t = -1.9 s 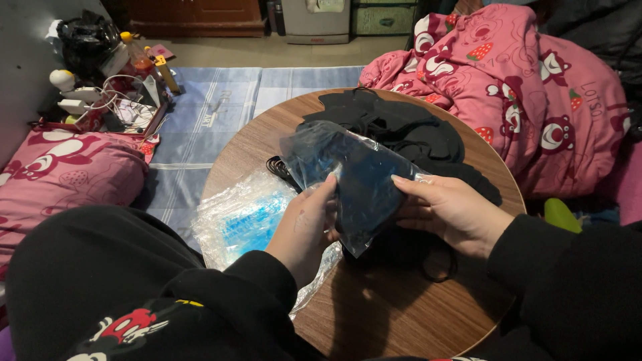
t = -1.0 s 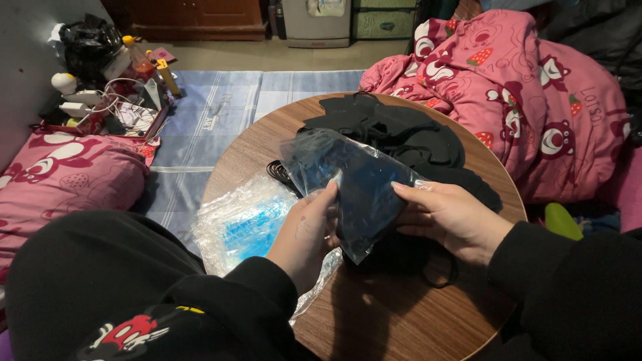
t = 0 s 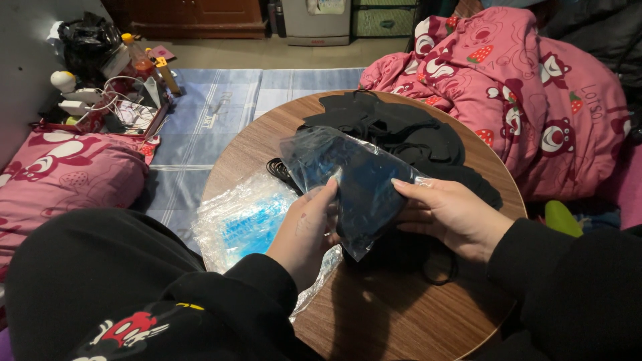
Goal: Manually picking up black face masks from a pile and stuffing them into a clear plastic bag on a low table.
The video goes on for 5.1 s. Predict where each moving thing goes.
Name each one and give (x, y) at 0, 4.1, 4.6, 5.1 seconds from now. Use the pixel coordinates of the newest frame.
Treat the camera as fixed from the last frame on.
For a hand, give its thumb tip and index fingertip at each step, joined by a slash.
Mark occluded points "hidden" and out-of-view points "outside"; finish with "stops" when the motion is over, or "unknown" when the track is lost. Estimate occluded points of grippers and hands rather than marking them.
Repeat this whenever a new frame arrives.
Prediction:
left hand: (337, 176)/(352, 190) (345, 216)/(348, 237) (355, 266)/(342, 269) (367, 255)/(357, 262)

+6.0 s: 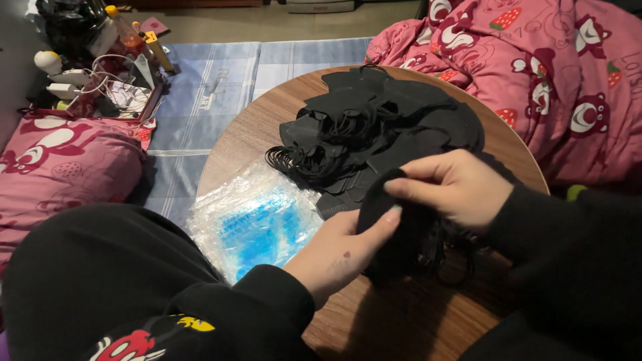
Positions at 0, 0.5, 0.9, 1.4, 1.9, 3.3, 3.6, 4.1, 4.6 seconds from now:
stack of black face masks: (393, 223) (383, 210) (389, 217) (355, 189) (359, 193) (353, 194) (378, 198) (378, 202) (365, 196)
small bunch of black face masks: hidden hidden (423, 197) (418, 191) (420, 191) (411, 159) (391, 195) hidden hidden
left hand: (390, 214)/(398, 242) (375, 203)/(392, 222) (384, 213)/(396, 239) (352, 180)/(367, 209) (354, 183)/(366, 218) (344, 166)/(391, 189) (355, 169)/(393, 193) (365, 179)/(392, 207) (352, 175)/(377, 200)
right hand: (399, 188)/(394, 198) (420, 192)/(390, 169) (418, 194)/(392, 166) (417, 182)/(417, 164) (419, 180)/(416, 157) (425, 129)/(426, 119) (398, 163)/(383, 151) (392, 175)/(379, 162) (401, 197)/(418, 194)

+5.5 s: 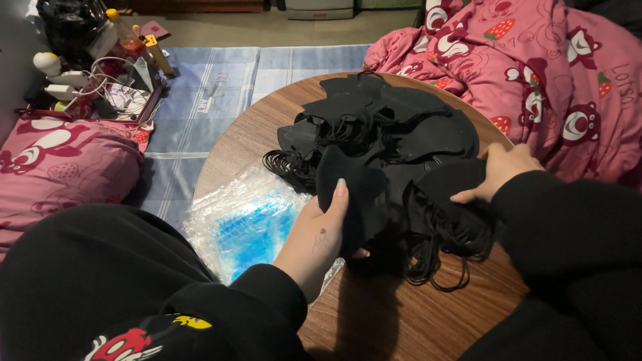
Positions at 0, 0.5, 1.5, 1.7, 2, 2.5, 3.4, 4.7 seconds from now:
stack of black face masks: (355, 199) (357, 201) (357, 203) (377, 203) (377, 209) (379, 212) (362, 202) (367, 210)
small bunch of black face masks: (453, 189) (454, 189) (403, 183) (390, 202) hidden hidden hidden hidden
left hand: (342, 181)/(365, 202) (343, 184)/(366, 207) (350, 178)/(379, 208) (358, 180)/(384, 215) (363, 183)/(385, 222) (364, 190)/(382, 217) (340, 174)/(361, 204) (350, 186)/(372, 207)
right hand: (456, 203)/(492, 164) (456, 202)/(495, 163) (414, 162)/(408, 140) (391, 178)/(381, 150) (384, 182)/(371, 159) (382, 184)/(372, 158) (413, 206)/(405, 157) (454, 199)/(483, 155)

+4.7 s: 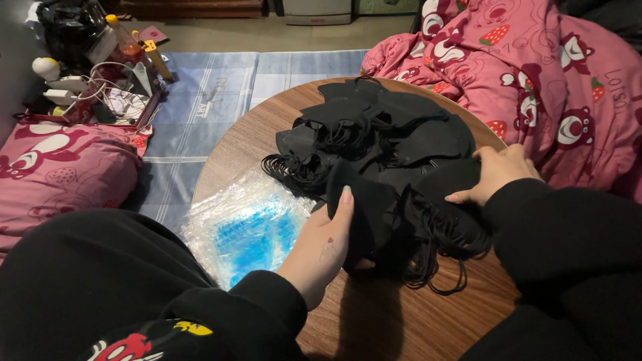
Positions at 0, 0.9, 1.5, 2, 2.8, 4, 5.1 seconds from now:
stack of black face masks: (365, 213) (365, 214) (379, 213) (380, 219) (384, 235) (367, 211) (371, 218)
small bunch of black face masks: (449, 189) (435, 174) (392, 211) hidden hidden hidden hidden
small bunch of black face masks: hidden hidden hidden hidden (481, 187) (449, 192) (450, 200)
left hand: (348, 189)/(370, 210) (347, 187)/(376, 216) (365, 190)/(387, 220) (366, 192)/(385, 227) (373, 210)/(378, 245) (352, 191)/(368, 223) (356, 196)/(371, 229)
right hand: (452, 201)/(480, 158) (447, 129)/(456, 139) (384, 186)/(375, 161) (380, 192)/(371, 172) (375, 198)/(353, 175) (459, 202)/(477, 172) (467, 190)/(481, 175)

